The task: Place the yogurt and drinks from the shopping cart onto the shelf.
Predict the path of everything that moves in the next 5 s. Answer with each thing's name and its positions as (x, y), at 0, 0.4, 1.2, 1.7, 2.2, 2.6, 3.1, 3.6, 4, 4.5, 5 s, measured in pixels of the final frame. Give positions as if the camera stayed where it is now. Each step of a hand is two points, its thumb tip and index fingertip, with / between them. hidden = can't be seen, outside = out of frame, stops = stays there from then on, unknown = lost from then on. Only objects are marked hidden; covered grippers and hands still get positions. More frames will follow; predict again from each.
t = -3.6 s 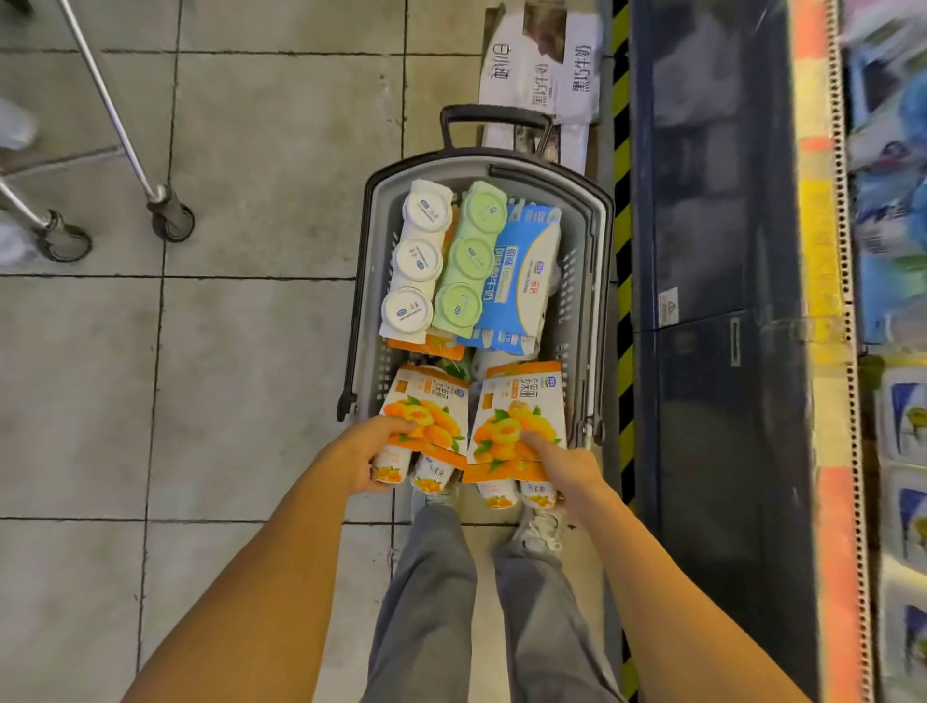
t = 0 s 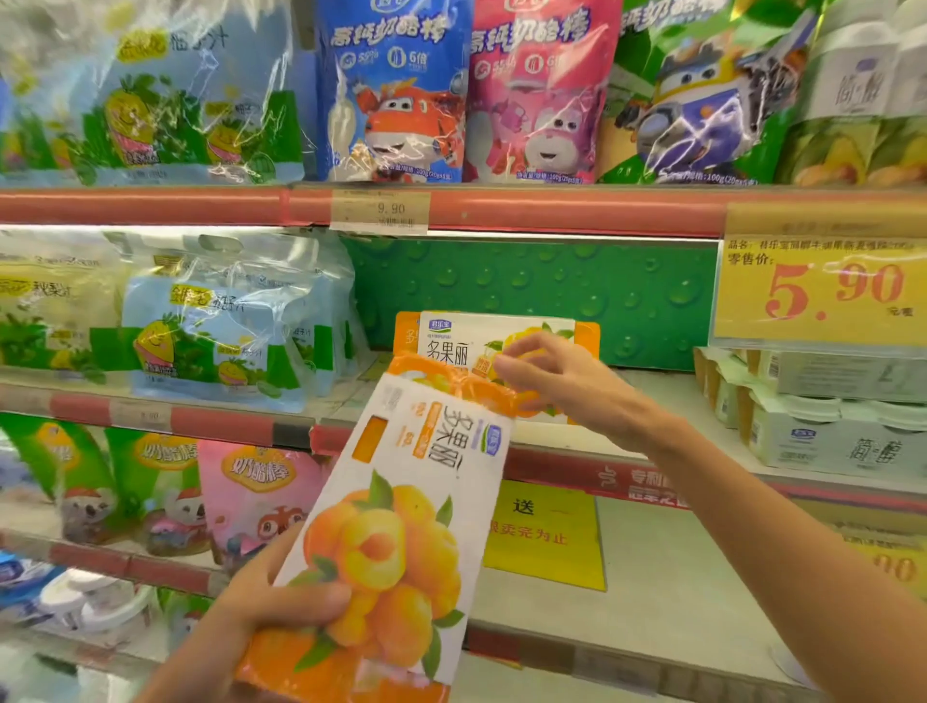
orange and white peach yogurt pack: (490, 358) (493, 321) stops
orange and white peach yogurt pack: (388, 536) (462, 491) (494, 375) (491, 380) (486, 379) (483, 377) (493, 389) stops
left hand: (322, 654)/(357, 516) (416, 516)/(449, 461) (395, 435)/(381, 421) (393, 422)/(382, 422) (392, 428)/(389, 414) (394, 425)/(378, 417) (342, 500)/(321, 468) unknown
right hand: (489, 363)/(498, 363) (525, 405)/(525, 402) (559, 365)/(571, 351) (547, 381)/(572, 351) (523, 400)/(587, 326) (524, 400)/(583, 329) (530, 464)/(532, 437) outside unknown

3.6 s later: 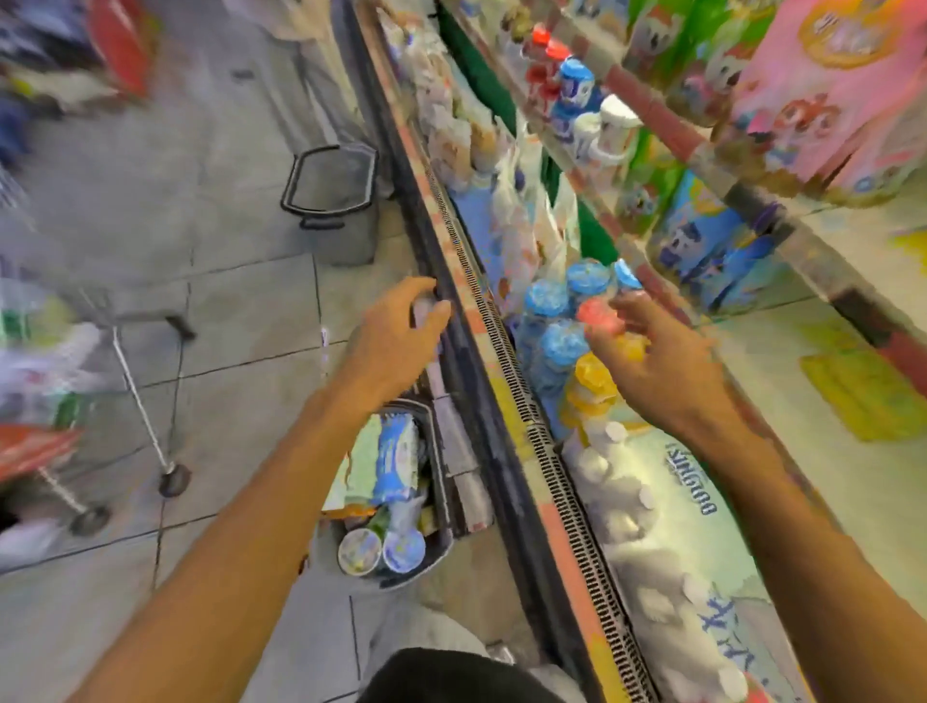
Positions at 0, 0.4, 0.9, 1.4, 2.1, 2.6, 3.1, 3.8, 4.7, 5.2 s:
white three-cup yogurt pack: hidden (320, 445) (320, 445) (333, 461) (305, 451) (281, 351) (398, 212) (923, 346) outside outside
green three-cup yogurt pack: (359, 461) (359, 461) (359, 461) (361, 454) (360, 445) (371, 361) (529, 286) outside outside outside
left hand: (452, 302)/(443, 290) (298, 419)/(297, 404) (321, 488)/(307, 478) (348, 502)/(318, 487) (322, 486)/(299, 481) (294, 394)/(279, 389) (390, 285)/(382, 257) (841, 416)/(789, 354) (893, 346)/(863, 314) outside
right hand: (587, 332)/(605, 311) (396, 415)/(417, 392) (355, 464)/(380, 447) (347, 479)/(377, 460) (347, 457)/(369, 463) (362, 379)/(389, 375) (517, 311)/(551, 303) outside outside outside

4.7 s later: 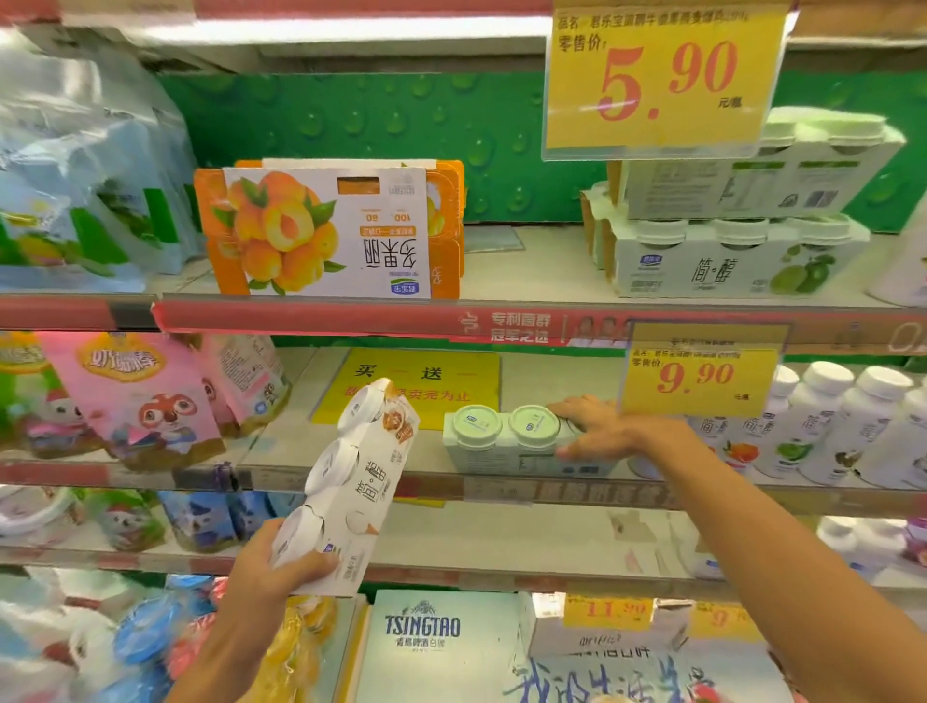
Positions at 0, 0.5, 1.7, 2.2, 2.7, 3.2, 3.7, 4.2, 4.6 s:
white three-cup yogurt pack: (348, 486) (369, 409) (513, 392) (523, 392) stops
green three-cup yogurt pack: (530, 441) (519, 426) (523, 417) (531, 421) (412, 616) stops
left hand: (342, 567)/(326, 525) (352, 466)/(339, 428) (451, 390)/(461, 387) (452, 389)/(460, 385) (357, 489)/(352, 475) outside outside outside outside
right hand: (556, 450)/(537, 409) (497, 455)/(498, 394) (583, 482)/(617, 451) (599, 476)/(605, 472) (560, 499)/(576, 493) outside/(303, 697) outside outside outside

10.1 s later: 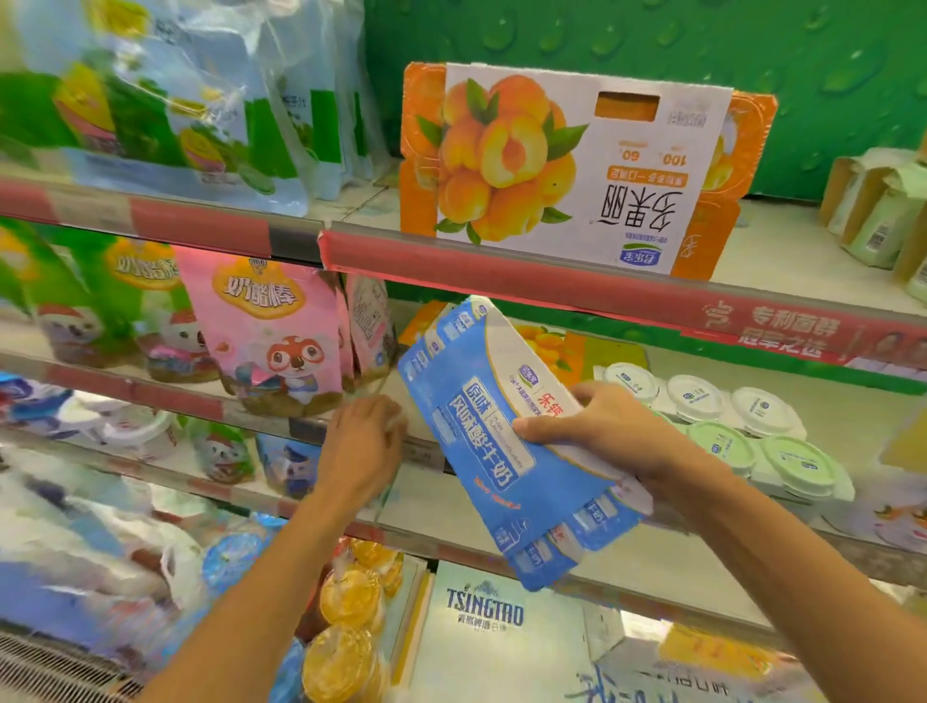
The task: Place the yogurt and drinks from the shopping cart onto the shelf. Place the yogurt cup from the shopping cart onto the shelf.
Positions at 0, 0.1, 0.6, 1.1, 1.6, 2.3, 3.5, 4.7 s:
blue and white yogurt pack: (519, 438) (507, 417) (491, 402) (491, 394) (488, 389) (476, 386) hidden hidden
left hand: (396, 421)/(394, 412) (402, 436)/(390, 423) (385, 449)/(369, 424) (387, 454)/(371, 422) (385, 457)/(371, 422) (387, 458)/(372, 420) outside outside
right hand: (518, 431)/(537, 419) (503, 409)/(521, 398) (490, 402)/(492, 360) (486, 365)/(494, 347) (476, 364)/(497, 337) (485, 357)/(508, 328) outside outside

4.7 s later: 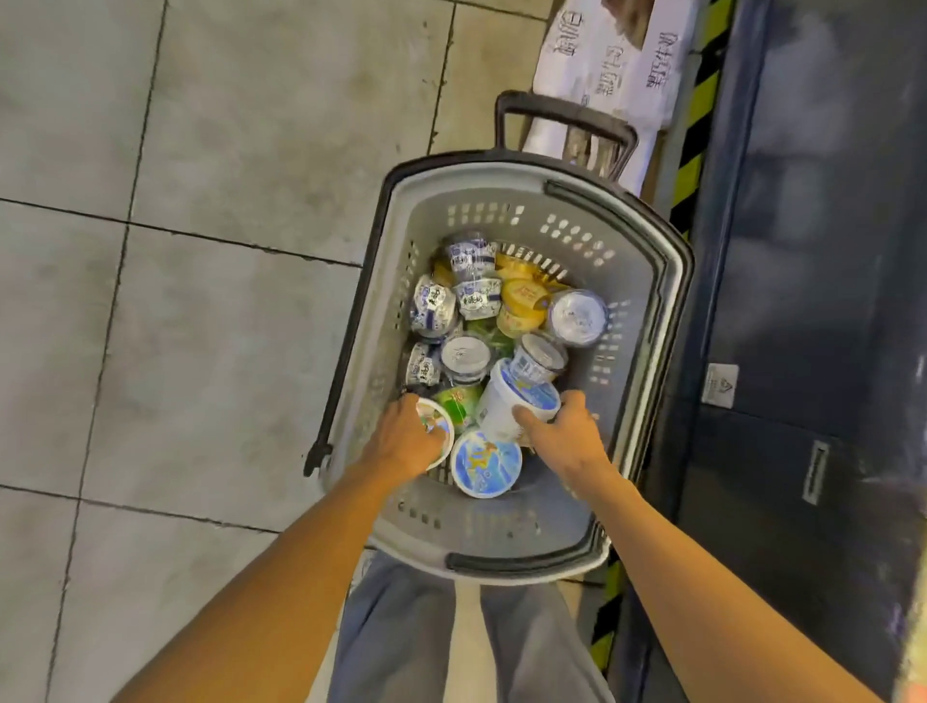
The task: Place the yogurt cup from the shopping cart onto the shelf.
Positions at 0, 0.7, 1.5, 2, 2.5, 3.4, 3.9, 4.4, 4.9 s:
small blue-patterned yogurt cup with clear lid: (465, 358) (468, 357) (575, 289) hidden hidden hidden hidden hidden hidden
small blue-patterned yogurt cup with clear lid: (537, 358) (540, 352) (756, 357) hidden hidden hidden hidden hidden hidden
left hand: (440, 426)/(416, 399) (485, 378)/(466, 341) (611, 337)/(584, 252) unknown
right hand: (518, 410)/(552, 406) (512, 348)/(560, 351) (673, 374)/(766, 339) unknown

